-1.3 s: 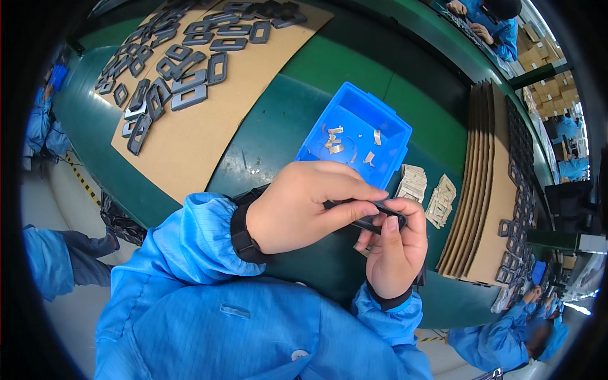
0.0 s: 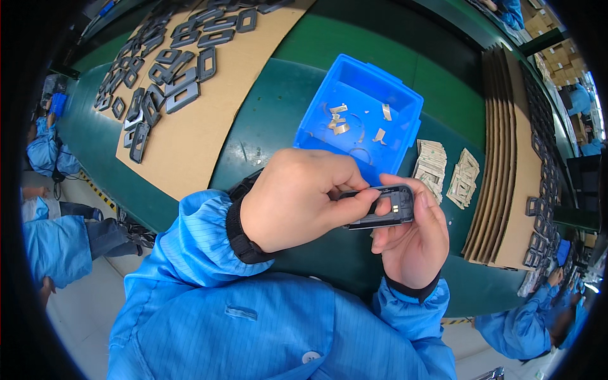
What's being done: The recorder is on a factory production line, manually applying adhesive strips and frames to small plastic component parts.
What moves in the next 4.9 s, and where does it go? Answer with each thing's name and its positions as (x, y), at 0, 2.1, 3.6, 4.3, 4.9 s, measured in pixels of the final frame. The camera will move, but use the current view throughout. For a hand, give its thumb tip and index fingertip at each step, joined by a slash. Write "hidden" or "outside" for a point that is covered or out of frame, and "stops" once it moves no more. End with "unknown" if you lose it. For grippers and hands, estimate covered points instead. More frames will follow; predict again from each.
black plastic casing: (378, 207) (408, 243) (427, 237) (386, 194) (455, 242)
left hand: (364, 196)/(359, 189) (376, 259)/(396, 232) (376, 266)/(383, 256) (344, 215)/(349, 177) (366, 257)/(378, 238)
right hand: (428, 192)/(388, 176) (457, 266)/(440, 230) (386, 249)/(459, 184) (366, 261)/(480, 195) (438, 263)/(488, 252)

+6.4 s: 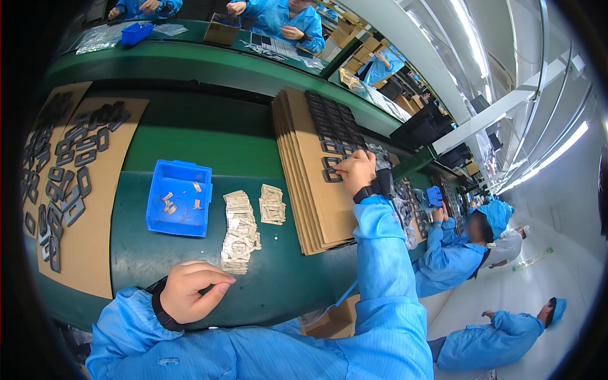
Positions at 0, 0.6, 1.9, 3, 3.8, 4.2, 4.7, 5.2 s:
left hand: (224, 287)/(228, 283) (225, 287)/(231, 284) (229, 290)/(233, 284) (208, 265)/(217, 260) (212, 262)/(221, 256) (204, 243)/(211, 237) (222, 240)/(221, 231) (220, 238)/(213, 235)
right hand: (340, 172)/(336, 167) (344, 170)/(340, 162) outside (229, 192)/(227, 191) (224, 188)/(223, 180) (224, 219)/(214, 217) (235, 215)/(225, 215) (230, 221)/(225, 224)

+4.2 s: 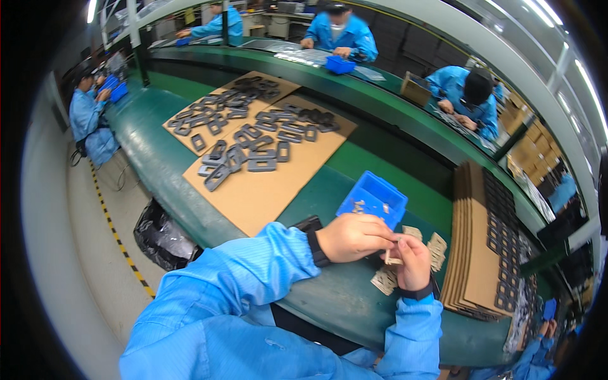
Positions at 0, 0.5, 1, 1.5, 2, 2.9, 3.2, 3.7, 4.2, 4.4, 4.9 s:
left hand: (381, 247)/(392, 244) (395, 253)/(400, 245) (390, 253)/(386, 248) (387, 251)/(384, 244) (387, 256)/(388, 248) (384, 249)/(381, 246) (384, 247)/(384, 243) (386, 254)/(388, 246) (388, 252)/(390, 248) (385, 252)/(388, 245) (383, 257)/(388, 250)
right hand: (401, 240)/(392, 236) (410, 242)/(400, 239) (400, 246)/(394, 248) (401, 249)/(395, 249) (401, 248)/(393, 249) (394, 248)/(388, 254) (393, 249)/(387, 254) (398, 248)/(390, 247) (396, 251)/(393, 248) (395, 254)/(390, 251) (397, 259)/(391, 256)

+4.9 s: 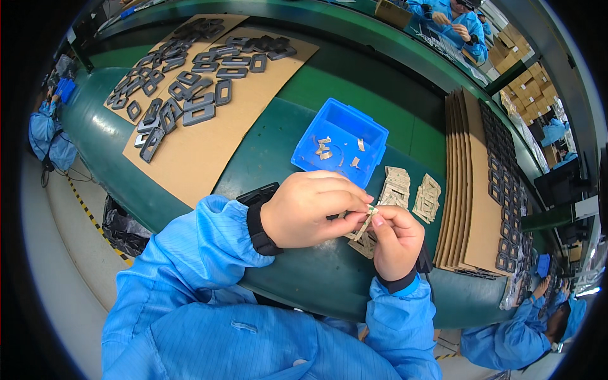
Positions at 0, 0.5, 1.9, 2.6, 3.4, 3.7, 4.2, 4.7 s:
adhesive frame with beige backing: (363, 222) (364, 215) (365, 206) (359, 217) (357, 215) (364, 212) (368, 218) (363, 221)
left hand: (356, 216)/(362, 206) (357, 214)/(363, 208) (361, 208)/(372, 189) (351, 200)/(357, 189) (351, 203)/(369, 194) (350, 211)/(359, 205) (349, 221)/(366, 211) (348, 214)/(364, 211)
right hand: (376, 216)/(367, 212) (368, 206)/(365, 203) (374, 203)/(372, 201) (373, 217)/(369, 204) (367, 211)/(363, 203) (366, 218)/(364, 207) (367, 228)/(370, 207) (365, 228)/(368, 208)

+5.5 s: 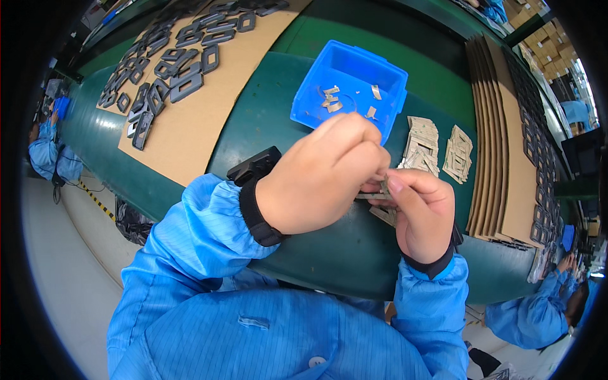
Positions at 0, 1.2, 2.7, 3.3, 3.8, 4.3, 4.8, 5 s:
adhesive frame with beige backing: (377, 192) (372, 199) (375, 190) (369, 194) (388, 167) (381, 169) stops
left hand: (361, 169)/(377, 165) (363, 178)/(373, 174) (367, 176)/(373, 167) (357, 172)/(369, 167) (327, 93)/(334, 86) (328, 110)/(330, 102) (325, 115)/(332, 101) (354, 115)/(362, 90)
right hand: (388, 184)/(376, 170) (381, 186)/(371, 181) (385, 182)/(381, 176) (381, 181)/(373, 178) (409, 153)/(394, 154) (403, 156)/(389, 155) stops

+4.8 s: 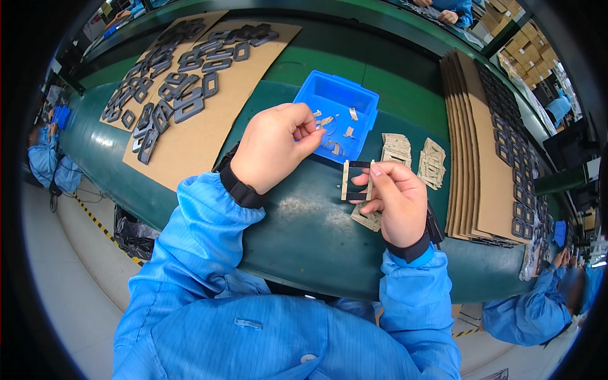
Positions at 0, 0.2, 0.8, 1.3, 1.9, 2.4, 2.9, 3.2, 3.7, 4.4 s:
adhesive frame with beige backing: (357, 180) (358, 180) (360, 172) (356, 175) (329, 196) (320, 203) (335, 190) (304, 226) (286, 227) (284, 232)
dark gray plastic casing: (189, 110) (189, 110) (189, 110) (189, 110) (189, 110) (187, 121) (279, 224) (278, 224) (279, 227) (280, 231)
left hand: (310, 136)/(316, 123) (333, 134)/(339, 113) (341, 162)/(350, 154) (284, 162)/(285, 132) (184, 138)/(192, 125) (178, 133)/(179, 129) (263, 229)/(263, 203) (269, 244)/(267, 201) (269, 248)/(260, 209) (263, 248)/(267, 224)
right hand: (375, 168)/(364, 170) (375, 167)/(364, 169) (376, 179)/(359, 174) (364, 194)/(371, 167) (335, 215)/(361, 156) (327, 221)/(349, 161) (341, 209)/(369, 148) (316, 238)/(316, 188) (301, 240)/(292, 202) (291, 245)/(286, 211)

